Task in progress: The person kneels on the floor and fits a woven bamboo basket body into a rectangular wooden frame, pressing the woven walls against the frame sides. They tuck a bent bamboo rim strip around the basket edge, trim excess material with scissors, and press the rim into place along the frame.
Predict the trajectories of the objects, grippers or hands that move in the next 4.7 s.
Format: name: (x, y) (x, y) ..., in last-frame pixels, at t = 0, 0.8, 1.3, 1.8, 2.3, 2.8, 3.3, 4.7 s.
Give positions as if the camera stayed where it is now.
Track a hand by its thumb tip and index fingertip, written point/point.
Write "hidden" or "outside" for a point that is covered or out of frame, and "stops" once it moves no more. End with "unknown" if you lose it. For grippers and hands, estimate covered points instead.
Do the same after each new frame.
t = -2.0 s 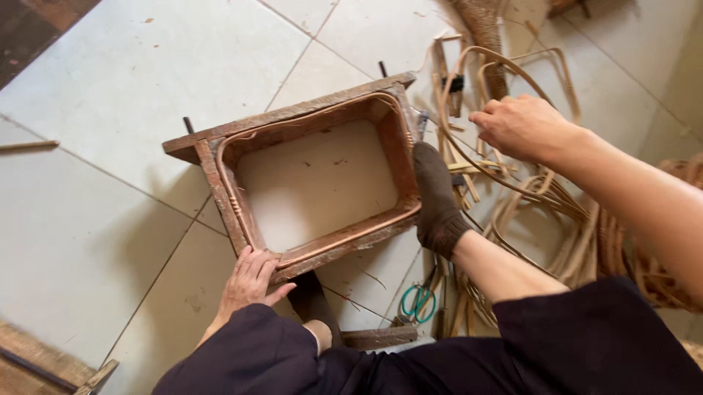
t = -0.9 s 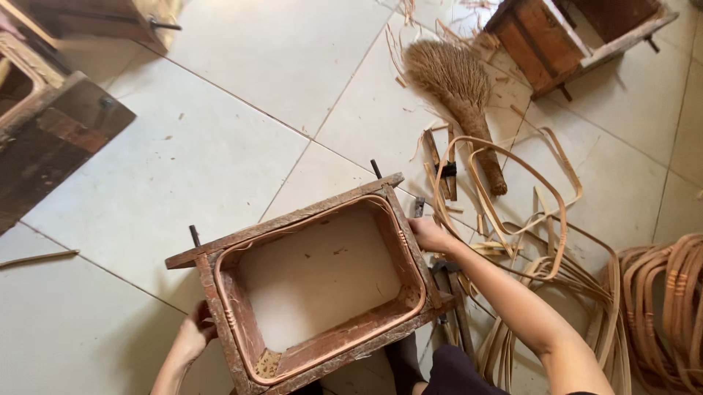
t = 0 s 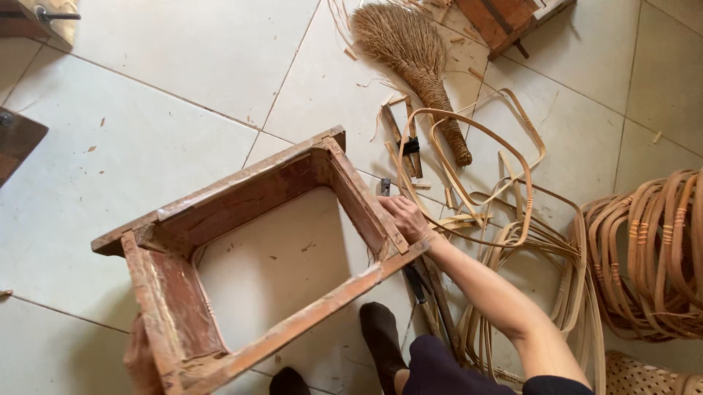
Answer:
brown bamboo rim hoop: (467, 179) (439, 148) (324, 221) (284, 228) (265, 230) (268, 226) (270, 228) (274, 247)
left hand: (179, 331)/(169, 310) (170, 262)/(155, 231) (223, 318)/(237, 288) (238, 338)/(239, 323) (262, 352)/(235, 329) (259, 355)/(244, 330) (263, 352)/(244, 330) (266, 354)/(245, 338)
right hand: (379, 222)/(374, 207) (411, 245)/(405, 240) (379, 291)/(369, 260) (339, 302)/(316, 298) (322, 293)/(307, 289) (316, 289)/(306, 287) (321, 290)/(310, 285) (393, 267)/(382, 248)

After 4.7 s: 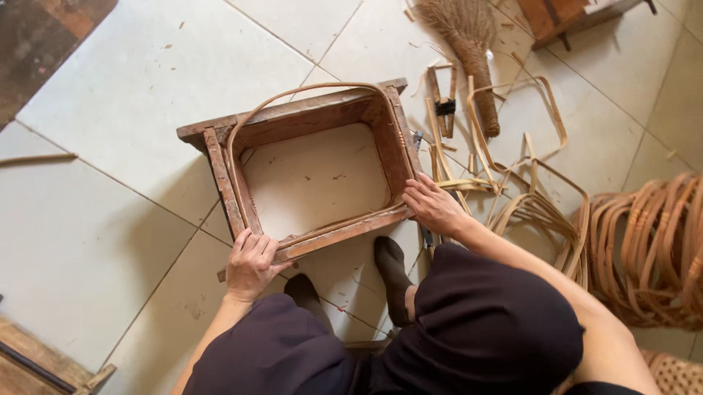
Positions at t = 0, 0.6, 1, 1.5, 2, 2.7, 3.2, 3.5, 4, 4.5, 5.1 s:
brown bamboo rim hoop: (319, 165) (316, 175) (318, 170) (310, 158) (304, 158) (318, 170) (323, 181) (323, 182) (325, 183) (317, 187) (319, 190)
left hand: (289, 263)/(274, 243) (295, 270)/(280, 254) (302, 267)/(287, 246) (293, 235)/(281, 230) (286, 229)/(280, 229) (304, 271)/(288, 246) (264, 218)/(242, 215) (236, 184)/(222, 189) (237, 164)/(218, 144) (294, 139)/(294, 137) (311, 150)/(303, 140)
right hand: (412, 214)/(406, 195) (411, 209)/(418, 202) (398, 203)/(388, 188) (386, 153)/(385, 166) (376, 154)/(370, 163) (336, 103)/(315, 90) (303, 117)/(295, 113) (317, 135)/(304, 130) (310, 136)/(300, 132) (311, 138)/(309, 133) (388, 119)/(375, 85)

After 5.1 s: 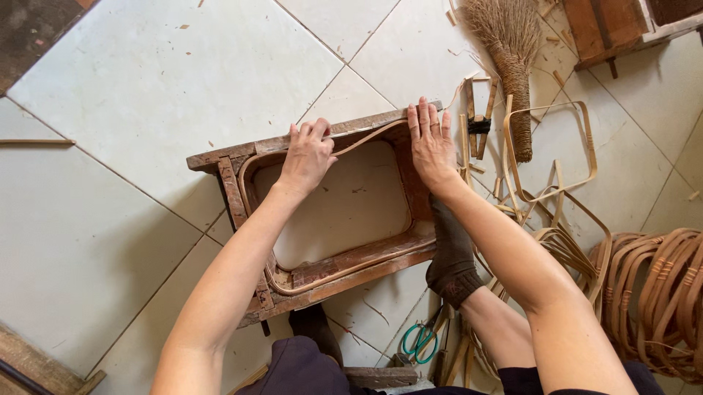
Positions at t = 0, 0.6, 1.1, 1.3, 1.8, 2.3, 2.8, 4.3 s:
rectangular wooden frame: (335, 208) (335, 208) (332, 212) (334, 213) (341, 211) (341, 209) (339, 201) (374, 249)
left hand: (333, 160)/(326, 149) (321, 173)/(316, 149) (297, 299)/(289, 270) (299, 299)/(289, 269) (301, 296)/(285, 271) (231, 233)/(224, 215) (203, 277)/(194, 262) outside
right hand: (419, 135)/(411, 98) (416, 141)/(416, 99) (509, 230)/(493, 202) (476, 238)/(456, 212) (438, 241)/(428, 223) (421, 177)/(418, 164) (424, 165)/(422, 154) outside/(178, 394)

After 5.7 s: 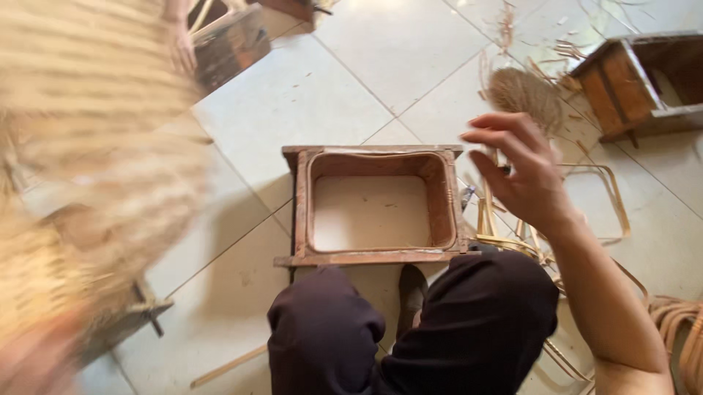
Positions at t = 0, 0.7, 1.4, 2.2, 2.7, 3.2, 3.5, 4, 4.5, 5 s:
woven bamboo basket body: hidden (380, 211) (386, 196) (334, 183) (387, 201) (380, 220) (375, 227) (375, 221) (378, 222) (372, 230)
right hand: (468, 155)/(465, 140) (413, 166)/(405, 154) (406, 197)/(402, 184) (382, 183)/(367, 178) (411, 213)/(393, 200) (388, 222)/(384, 219) (376, 225)/(375, 224) (375, 222)/(372, 215) (457, 237)/(461, 217) (442, 238)/(443, 219)

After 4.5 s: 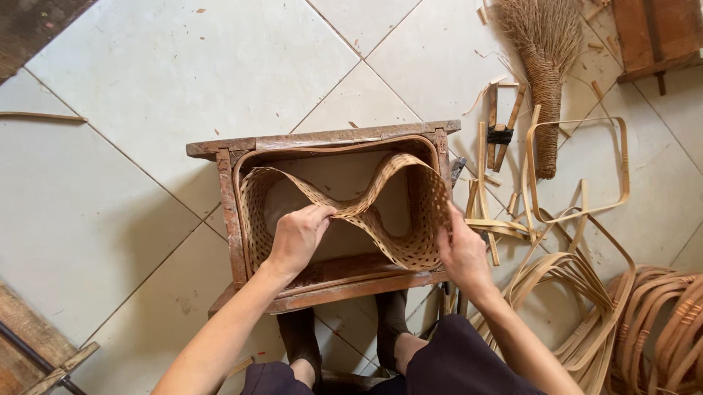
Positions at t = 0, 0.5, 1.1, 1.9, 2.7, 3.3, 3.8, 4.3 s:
left hand: (327, 219)/(331, 211) (338, 212)/(344, 204) (280, 178)/(263, 135) (371, 285)/(368, 263) (283, 297)/(283, 285) (311, 298)/(311, 283) (358, 237)/(361, 213) (352, 176)/(345, 124)
right hand: (442, 226)/(448, 198) (422, 213)/(424, 189) (393, 193)/(391, 167) (424, 154)/(415, 118) (377, 279)/(365, 258) (370, 286)/(357, 265) (420, 278)/(404, 244) (358, 163)/(351, 151)

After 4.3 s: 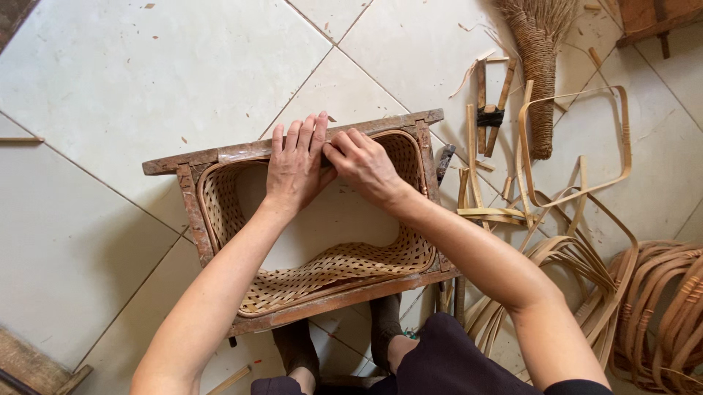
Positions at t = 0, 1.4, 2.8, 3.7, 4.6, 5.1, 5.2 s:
woven bamboo basket body: (316, 219) (324, 222) (320, 221) (296, 230) (330, 211) stops
pale rectangular bamboo hoop: (574, 145) (574, 145) (574, 145) (574, 145) (347, 167) (343, 211) (342, 208)
left hand: (335, 168)/(320, 114) (336, 159)/(314, 128) (333, 156)/(316, 124) (332, 321)/(339, 287) (370, 249)/(383, 233) (371, 263)/(376, 256) (366, 264)/(372, 256)
right hand: (339, 155)/(329, 142) (330, 149)/(341, 136) (286, 199)/(281, 184) (490, 152)/(500, 136) (496, 157)/(470, 156) (370, 145)/(377, 140) (363, 138)/(371, 135)

